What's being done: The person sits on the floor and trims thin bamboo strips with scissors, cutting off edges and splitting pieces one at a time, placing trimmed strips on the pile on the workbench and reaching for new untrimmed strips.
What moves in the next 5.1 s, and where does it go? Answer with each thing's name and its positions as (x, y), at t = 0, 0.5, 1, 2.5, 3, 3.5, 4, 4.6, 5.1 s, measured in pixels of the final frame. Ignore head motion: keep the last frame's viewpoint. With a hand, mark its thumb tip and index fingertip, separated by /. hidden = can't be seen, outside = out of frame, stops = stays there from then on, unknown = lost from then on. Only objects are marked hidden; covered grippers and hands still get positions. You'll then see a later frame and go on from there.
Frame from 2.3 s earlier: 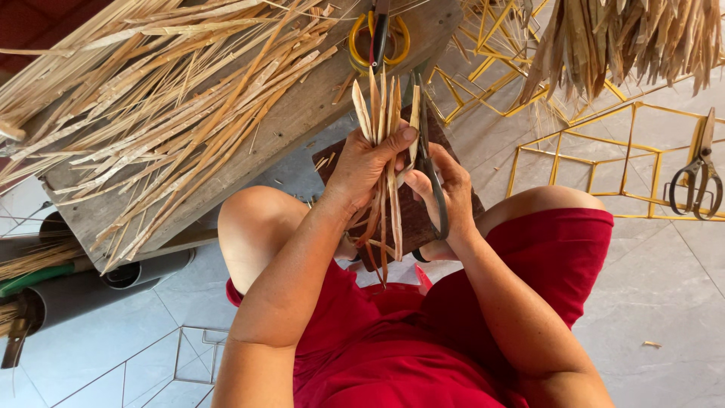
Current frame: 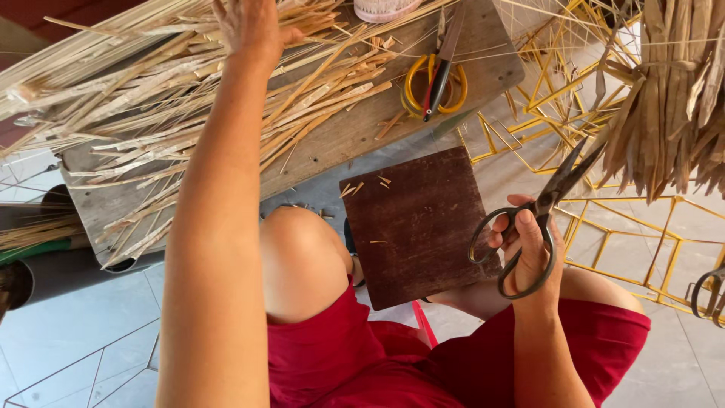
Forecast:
large dark metal scissors: (544, 206) (532, 206) (535, 195) (485, 212) (501, 203) (467, 216) (460, 213) (450, 213) (505, 207)
thin bamboo strip: hidden hidden (348, 161) (428, 242) (431, 254) (418, 242) (409, 244) (399, 246) (316, 180)
right hand: (525, 211)/(513, 200) (512, 210)/(505, 197) (507, 203)/(516, 182) (459, 223)/(489, 193) (468, 220)/(489, 195) (436, 233)/(471, 196) (427, 235)/(468, 199) (424, 231)/(452, 201) (478, 213)/(488, 196)

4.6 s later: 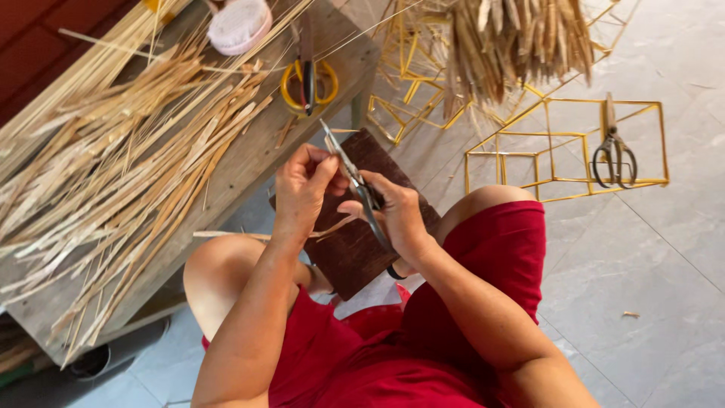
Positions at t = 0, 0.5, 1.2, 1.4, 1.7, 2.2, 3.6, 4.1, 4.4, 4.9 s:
large dark metal scissors: (357, 184) (400, 160) (374, 166) (374, 165) (381, 158) (419, 140) (402, 147) (362, 180) stops
thin bamboo strip: (328, 230) (227, 200) hidden hidden hidden hidden hidden hidden hidden hidden
thin bamboo strip: hidden hidden hidden hidden (261, 93) (360, 186) (359, 217) (343, 222) (339, 223) (345, 229)
left hand: (332, 158)/(333, 164) (141, 121)/(153, 119) (237, 127)/(226, 116) (233, 122)/(224, 116) (260, 110)/(244, 111) (374, 191)/(368, 173) (374, 177)/(371, 179) (332, 152)/(335, 157) stops
right hand: (342, 207)/(355, 173) (380, 174)/(384, 157) (359, 186)/(366, 167) (359, 184)/(367, 165) (363, 178)/(368, 155) (382, 162)/(399, 134) (381, 173)/(388, 143) (345, 208)/(363, 164) (338, 213)/(360, 168) (346, 206)/(358, 174)

